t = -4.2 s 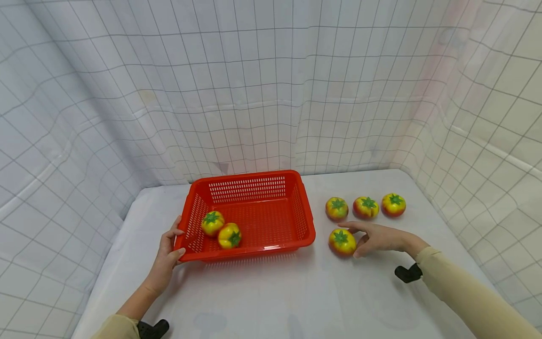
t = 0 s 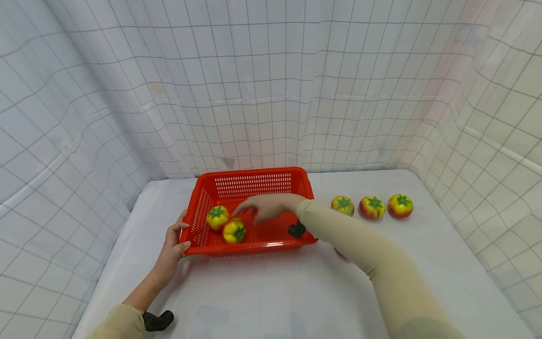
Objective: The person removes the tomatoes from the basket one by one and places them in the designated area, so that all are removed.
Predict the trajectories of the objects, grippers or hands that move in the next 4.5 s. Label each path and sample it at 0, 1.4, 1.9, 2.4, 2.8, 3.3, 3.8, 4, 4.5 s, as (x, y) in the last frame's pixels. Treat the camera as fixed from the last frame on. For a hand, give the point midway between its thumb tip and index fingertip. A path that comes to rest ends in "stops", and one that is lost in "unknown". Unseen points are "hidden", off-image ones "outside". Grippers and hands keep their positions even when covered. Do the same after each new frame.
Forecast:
yellow-red tomato: (235, 232) (231, 235) (230, 236) (236, 236) (237, 236) (240, 229) (245, 219) (248, 215) (258, 206)
right hand: (236, 221) (227, 233) (225, 234) (230, 235) (230, 237) (233, 229) (237, 220) (240, 216) (252, 206)

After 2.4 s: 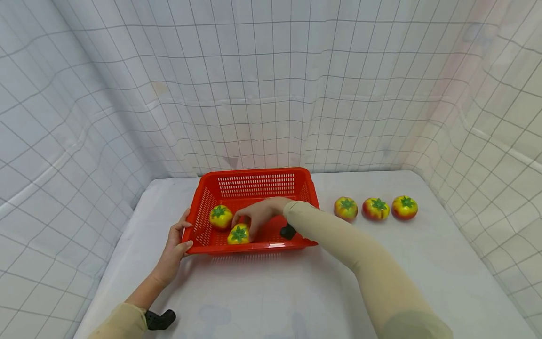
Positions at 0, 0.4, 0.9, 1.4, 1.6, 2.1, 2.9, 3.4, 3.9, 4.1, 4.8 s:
yellow-red tomato: (239, 235) (240, 235) (243, 229) (248, 219) (251, 215) (261, 206) (293, 197) (314, 195) (331, 200) (338, 201) (363, 210)
right hand: (232, 234) (233, 236) (236, 229) (239, 220) (243, 216) (254, 206) (285, 198) (306, 196) (323, 200) (330, 201) (355, 210)

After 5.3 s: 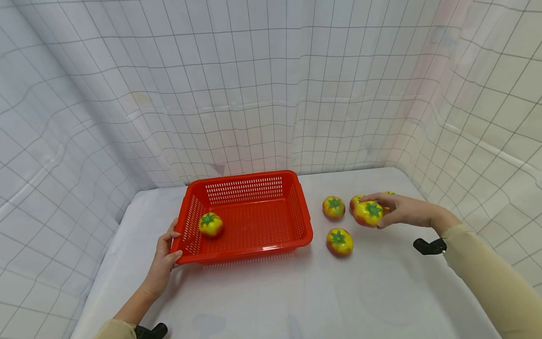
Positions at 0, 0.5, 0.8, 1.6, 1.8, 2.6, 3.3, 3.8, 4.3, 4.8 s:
yellow-red tomato: (368, 214) (374, 227) (374, 234) stops
right hand: (361, 213) (368, 227) (367, 233) (366, 235) (366, 236) (369, 235) (377, 232) (385, 224) (367, 204) (331, 192)

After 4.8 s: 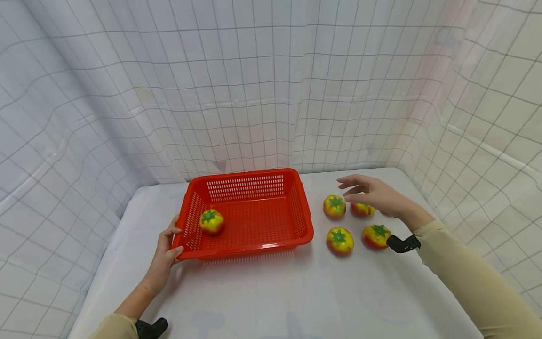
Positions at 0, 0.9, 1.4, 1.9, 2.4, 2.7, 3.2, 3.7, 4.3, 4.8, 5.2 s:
right hand: (333, 191) (261, 196) (238, 202) (218, 212) (214, 215) (213, 214) (207, 220) (204, 220) (202, 222) (203, 222) (208, 213)

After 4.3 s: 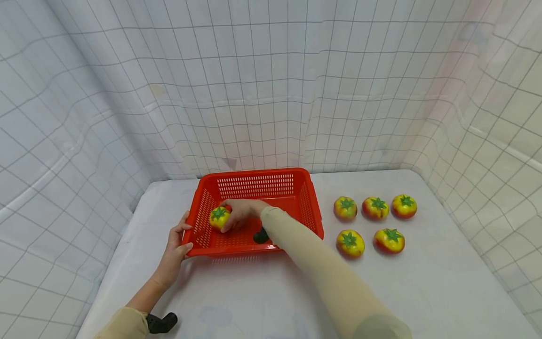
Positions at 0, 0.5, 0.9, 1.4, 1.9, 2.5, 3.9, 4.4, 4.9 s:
yellow-red tomato: (220, 218) (221, 217) (225, 209) (237, 201) (253, 199) (280, 192) (352, 192) (375, 195) (393, 202)
right hand: (212, 220) (212, 219) (218, 211) (227, 202) (243, 200) (272, 192) (342, 191) (365, 194) (383, 201)

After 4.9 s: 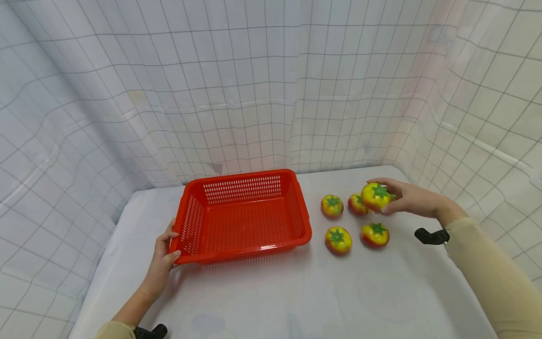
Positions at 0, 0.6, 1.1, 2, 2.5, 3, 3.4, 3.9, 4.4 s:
yellow-red tomato: (376, 197) (390, 205) (403, 213) (406, 225) stops
right hand: (366, 197) (381, 205) (393, 212) (396, 223) stops

